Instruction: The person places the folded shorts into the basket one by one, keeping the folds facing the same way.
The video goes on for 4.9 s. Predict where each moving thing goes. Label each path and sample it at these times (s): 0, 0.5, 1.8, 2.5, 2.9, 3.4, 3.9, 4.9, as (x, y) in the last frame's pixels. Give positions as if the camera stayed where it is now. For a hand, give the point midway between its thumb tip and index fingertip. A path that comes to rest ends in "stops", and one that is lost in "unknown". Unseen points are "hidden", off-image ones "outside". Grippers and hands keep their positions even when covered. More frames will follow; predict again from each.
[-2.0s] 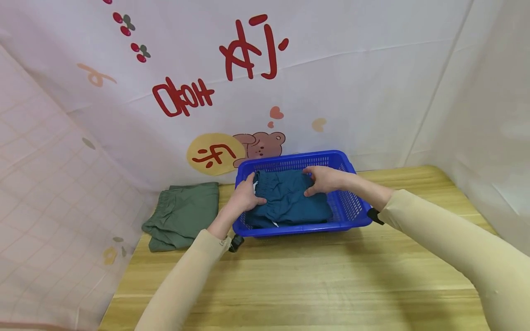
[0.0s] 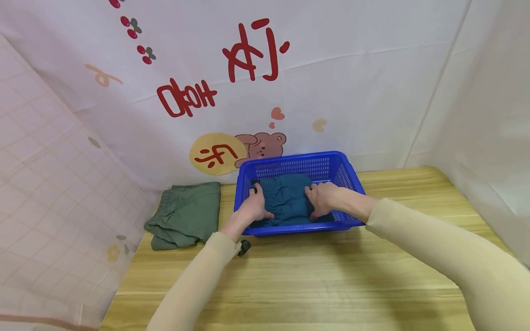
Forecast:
left hand: (267, 199) (271, 194) (251, 210) (239, 210) (230, 218) (209, 229) (189, 233) (157, 220)
right hand: (309, 205) (305, 198) (280, 213) (262, 229) (252, 238) (226, 262) (207, 268) (203, 235)

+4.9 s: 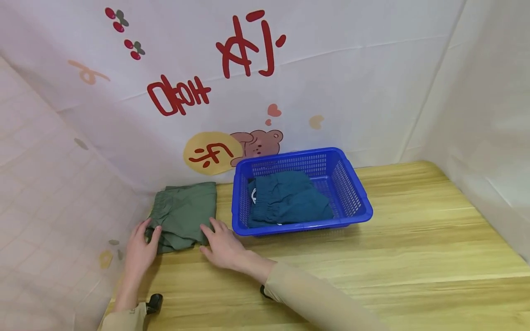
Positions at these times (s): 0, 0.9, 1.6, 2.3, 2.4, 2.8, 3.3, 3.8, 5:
folded olive green shorts: (184, 216) (186, 219) (190, 235) (194, 249) (195, 249) (196, 253) (203, 264) (207, 273) (248, 286)
left hand: (152, 224) (159, 228) (160, 237) (162, 244) (162, 242) (159, 241) (169, 252) (175, 256) (215, 275)
right hand: (200, 237) (204, 242) (211, 264) (213, 270) (212, 265) (213, 265) (227, 259) (231, 247) (265, 262)

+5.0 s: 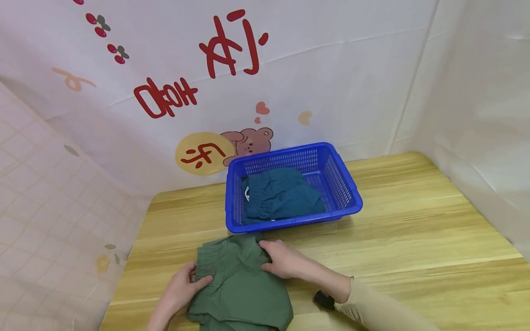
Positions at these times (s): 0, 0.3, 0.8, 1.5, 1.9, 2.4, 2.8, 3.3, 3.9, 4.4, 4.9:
folded olive green shorts: (241, 282) (260, 281) (292, 277) (307, 274) (306, 274) (305, 273) (305, 272) (303, 265) (298, 245) (289, 222) (268, 183)
left hand: (210, 273) (228, 270) (256, 267) (268, 257) (266, 253) (267, 256) (268, 259) (258, 257) (249, 241) (234, 221) (214, 180)
right hand: (259, 259) (281, 254) (307, 248) (326, 247) (325, 250) (322, 250) (324, 255) (331, 248) (331, 226) (318, 201) (296, 158)

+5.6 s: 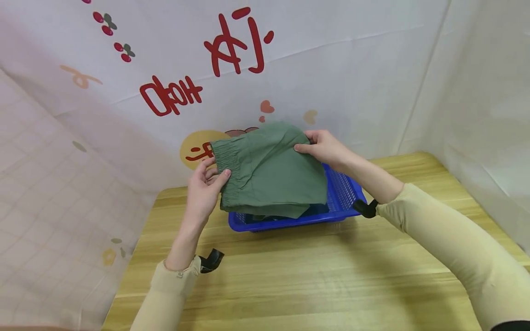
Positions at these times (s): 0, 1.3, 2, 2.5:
folded olive green shorts: (272, 171) (286, 187) stops
left hand: (223, 164) (253, 182) (257, 191) (258, 191)
right hand: (295, 147) (307, 172) (310, 186) (312, 188)

